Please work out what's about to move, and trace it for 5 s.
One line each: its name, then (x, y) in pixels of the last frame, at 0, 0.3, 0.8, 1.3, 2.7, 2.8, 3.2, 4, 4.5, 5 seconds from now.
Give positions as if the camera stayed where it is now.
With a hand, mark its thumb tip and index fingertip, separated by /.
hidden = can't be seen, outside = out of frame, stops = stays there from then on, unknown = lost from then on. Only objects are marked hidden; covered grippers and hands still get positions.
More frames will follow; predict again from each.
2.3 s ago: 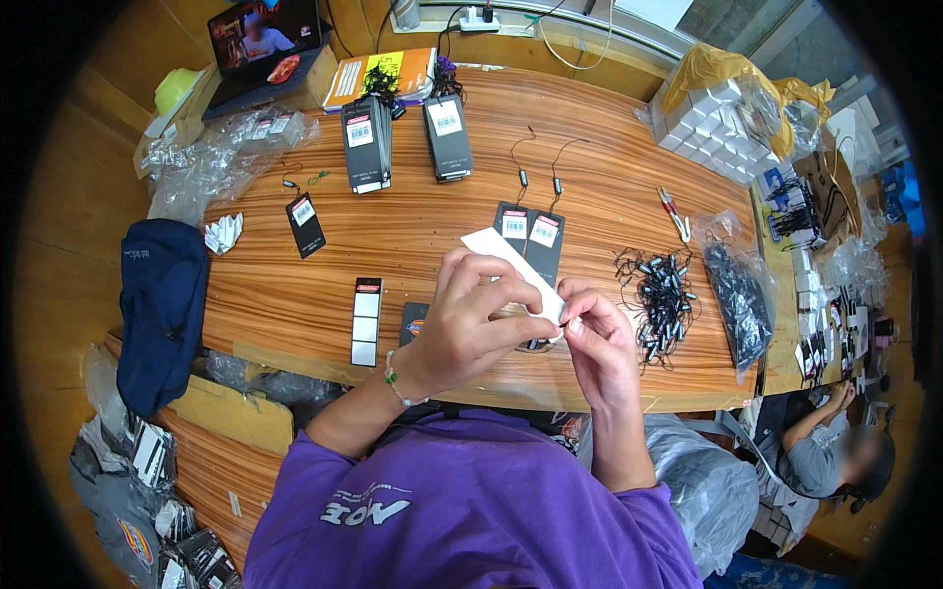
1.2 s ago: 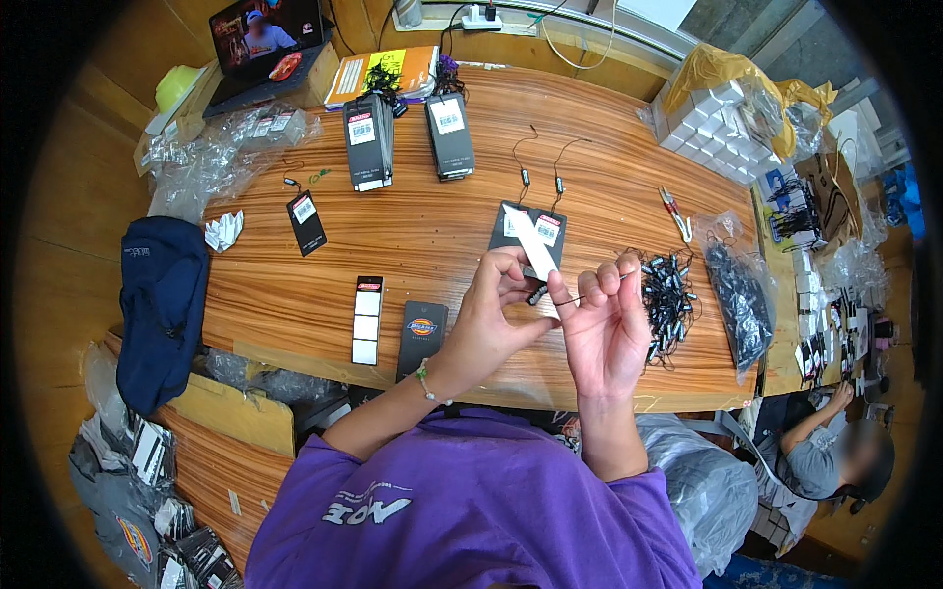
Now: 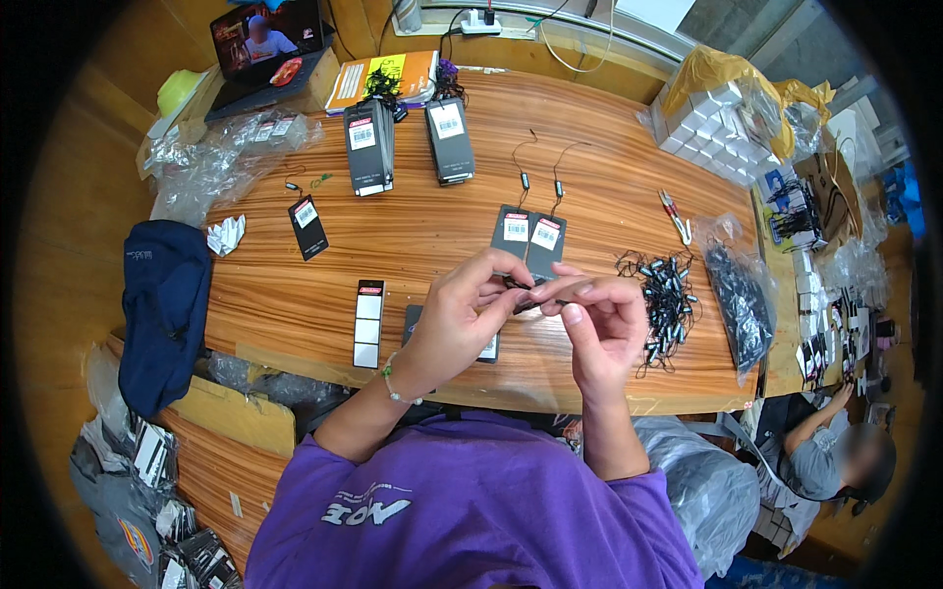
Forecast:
black hang tag set with white strip and cord: (528, 300) (521, 296) (523, 300) (518, 310) (523, 328) (538, 323) (572, 320) (609, 327) (607, 326) (577, 349)
left hand: (521, 294)/(522, 278) (511, 284)/(494, 257) (520, 295)/(509, 272) (516, 311)/(518, 292) (516, 284)/(524, 265) (518, 291)/(525, 273) (532, 322)/(538, 318) (537, 348)/(545, 339) (535, 349)/(540, 342) (585, 308)/(591, 299)
right hand: (558, 309)/(579, 289) (553, 298)/(567, 280) (551, 297)/(565, 283) (533, 322)/(542, 301) (517, 343)/(524, 314) (527, 341)/(541, 325) (576, 330)/(560, 302) (573, 334)/(556, 312) (573, 339)/(552, 310) (565, 369)/(548, 335)

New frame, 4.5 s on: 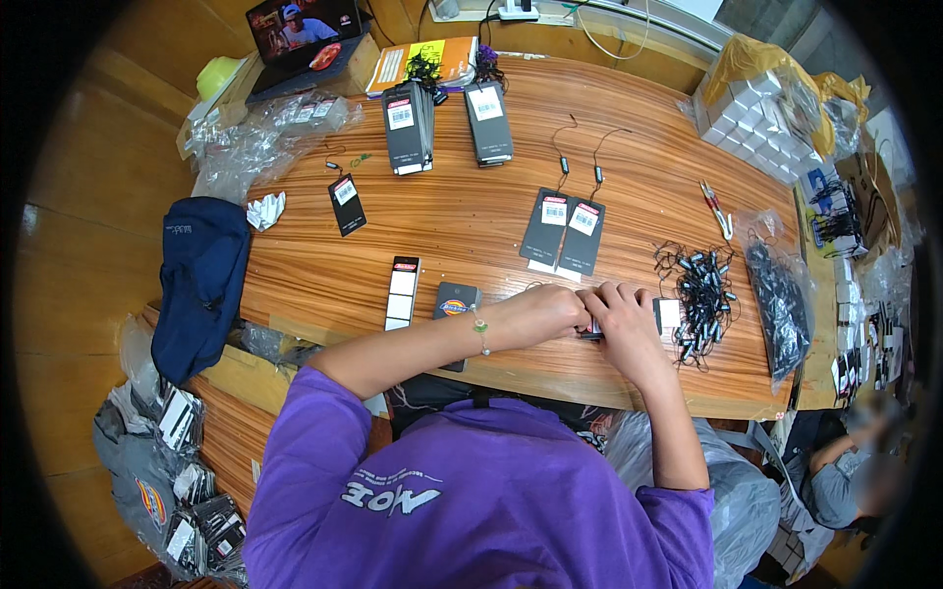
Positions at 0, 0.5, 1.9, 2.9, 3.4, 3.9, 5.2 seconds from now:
black hang tag set with white strip and cord: (642, 317) (606, 334) (573, 302) (562, 297) (570, 290) (565, 302) (546, 230)
left hand: (569, 335)/(574, 328) (619, 293)/(625, 284) (581, 303)/(594, 244) (585, 309)/(566, 294) (587, 307)/(588, 268) (588, 324)/(560, 299) (555, 207)/(558, 193)
right hand: (608, 328)/(588, 296) (595, 355)/(581, 319) (661, 251)/(632, 234) (669, 233)/(636, 231) (677, 240)/(645, 235) (674, 228)/(639, 222) (629, 80)/(614, 80)

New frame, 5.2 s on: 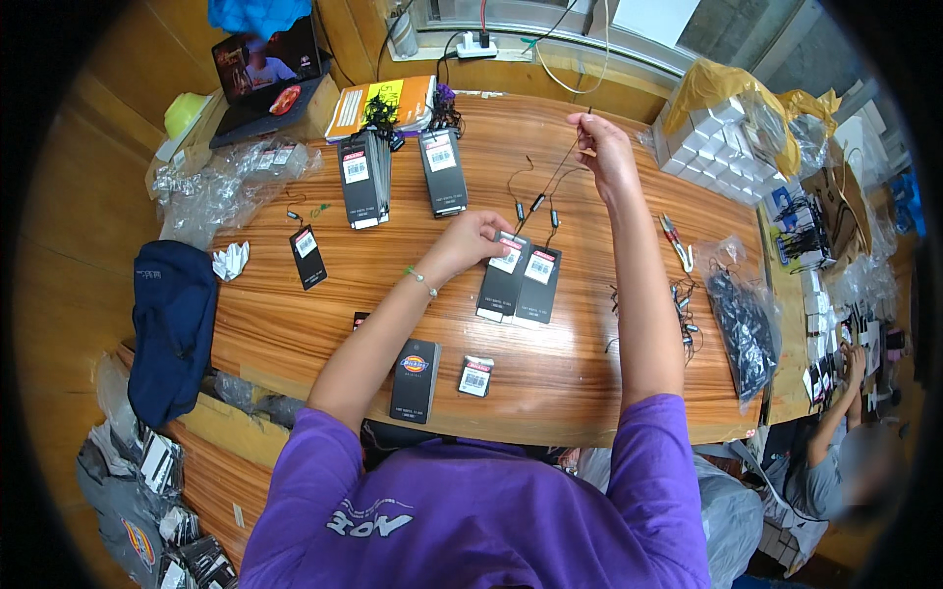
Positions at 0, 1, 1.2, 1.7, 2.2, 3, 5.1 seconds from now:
black Dickies logo tag: (414, 380) (414, 380) (399, 381) (391, 381) (459, 397) (492, 404) (519, 349)
small barcode tag: (474, 378) (474, 378) (478, 372) (494, 366) (468, 376) (490, 384) (532, 339)
black cord with plastic seal: hidden hidden hidden hidden hidden (666, 304) (523, 373)
left hand: (510, 254)/(513, 238) (417, 379)/(413, 335) (413, 373)/(405, 329) (392, 349)/(401, 331) (454, 380)/(459, 350) (478, 386)/(482, 355) (513, 355)/(525, 334)
right hand: (584, 119)/(569, 120) (486, 384)/(491, 355) (490, 379)/(489, 350) (499, 369)/(500, 352) (474, 372)/(481, 341) (669, 289)/(669, 288) (544, 353)/(552, 362)

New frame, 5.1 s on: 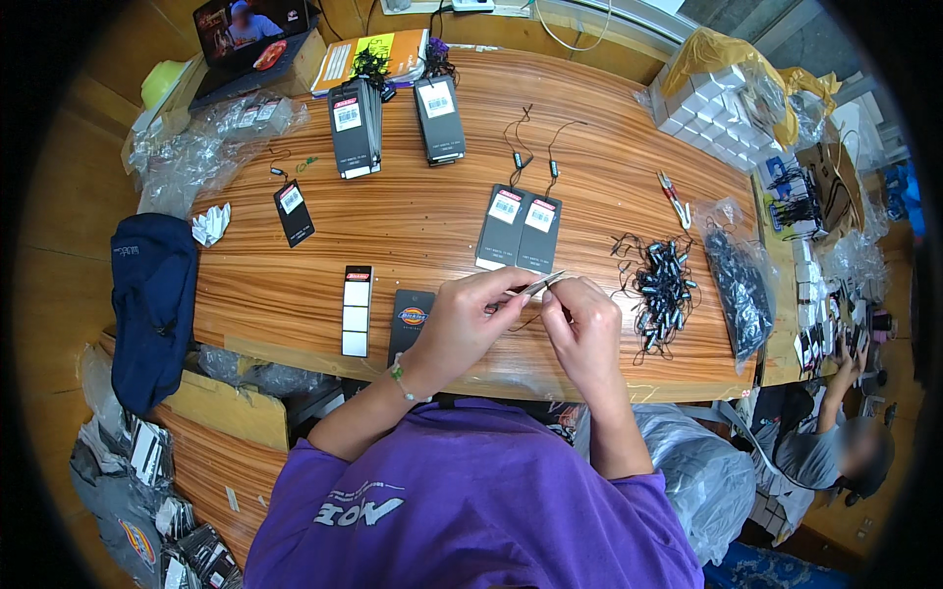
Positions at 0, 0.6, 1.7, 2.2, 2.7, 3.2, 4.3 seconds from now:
black Dickies logo tag: (536, 287) (531, 286) (540, 294) (561, 313) (613, 304) (602, 307) (554, 321)
small barcode tag: (541, 283) (534, 283) (543, 293) (564, 313) (611, 303) (603, 305) (556, 320)
black cord with plastic seal: (530, 320) (523, 321) (532, 308) (563, 327) (589, 324) (586, 322) (547, 326)
narrow black and white label strip: (355, 311) (355, 311) (355, 311) (355, 311) (355, 311) (352, 303) (548, 300)
left hand: (520, 300)/(532, 278) (522, 294)/(533, 270) (519, 304)/(540, 284) (530, 334)/(558, 314) (359, 294)/(354, 250) (347, 289)/(339, 259) (540, 317)/(542, 296)
right hand: (553, 298)/(560, 308) (543, 284)/(547, 296) (553, 294)/(554, 285) (673, 265)/(662, 262) (657, 317)/(665, 297) (631, 321)/(635, 304) (565, 299)/(571, 301)

